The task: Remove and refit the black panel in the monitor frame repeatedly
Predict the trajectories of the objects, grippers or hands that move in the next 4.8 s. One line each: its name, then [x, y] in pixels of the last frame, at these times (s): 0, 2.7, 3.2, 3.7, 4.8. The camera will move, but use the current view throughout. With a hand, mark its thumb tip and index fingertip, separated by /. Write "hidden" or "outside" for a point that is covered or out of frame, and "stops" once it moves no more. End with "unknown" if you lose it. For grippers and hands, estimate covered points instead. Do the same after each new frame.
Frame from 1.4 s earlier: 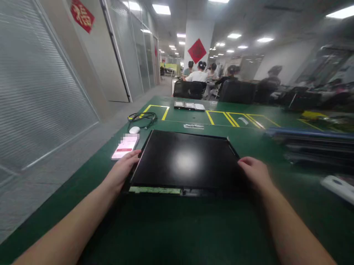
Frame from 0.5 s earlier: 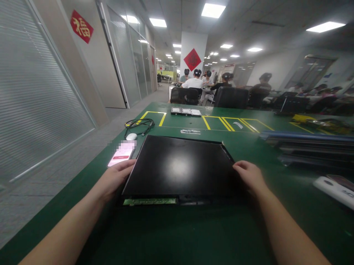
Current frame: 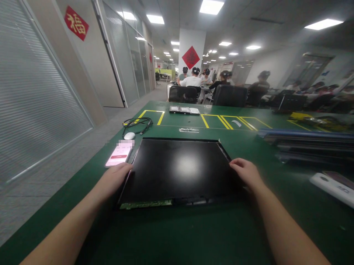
black flat display panel: [180, 168] hidden hidden [257, 152] hidden

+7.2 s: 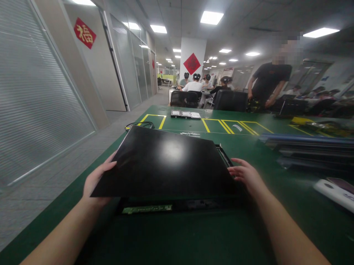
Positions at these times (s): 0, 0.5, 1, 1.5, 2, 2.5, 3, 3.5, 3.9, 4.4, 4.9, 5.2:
black flat display panel: [171, 163] [173, 163] [176, 165] [177, 165] [178, 165] [179, 166] stops
left hand: [120, 161]/[124, 147] [125, 161]/[128, 149] [133, 162]/[135, 150] [134, 163]/[135, 151] [134, 163]/[136, 153] [135, 163]/[137, 157] [136, 163]/[136, 159] [136, 162]/[137, 158] stops

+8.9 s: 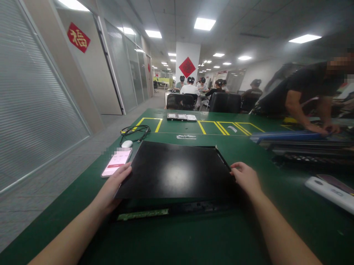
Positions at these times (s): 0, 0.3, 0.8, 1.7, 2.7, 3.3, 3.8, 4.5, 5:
left hand: [134, 170]/[137, 162] [136, 172]/[138, 163] [136, 172]/[138, 163] [137, 172]/[138, 165] [137, 174]/[140, 163] [136, 171]/[138, 163] [134, 170]/[136, 161] [137, 175]/[139, 169] [138, 177]/[138, 175]

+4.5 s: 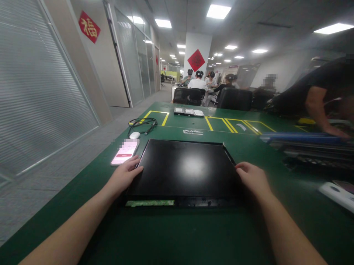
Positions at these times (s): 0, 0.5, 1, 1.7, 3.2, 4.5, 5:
left hand: [144, 165]/[146, 160] [145, 168]/[145, 166] [149, 174]/[148, 163] [146, 195]/[156, 179] [142, 195]/[154, 178] [140, 170]/[146, 168] [138, 171]/[146, 166]

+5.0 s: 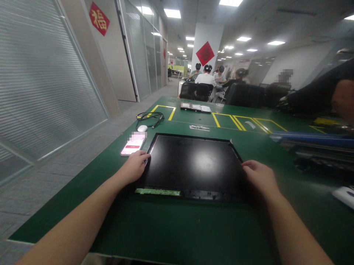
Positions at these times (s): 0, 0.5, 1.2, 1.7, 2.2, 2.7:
left hand: [145, 162]/[153, 158] [145, 162]/[152, 157] [147, 157]/[148, 141] [148, 155]/[149, 147] [154, 162]/[151, 149] [154, 160]/[153, 148]

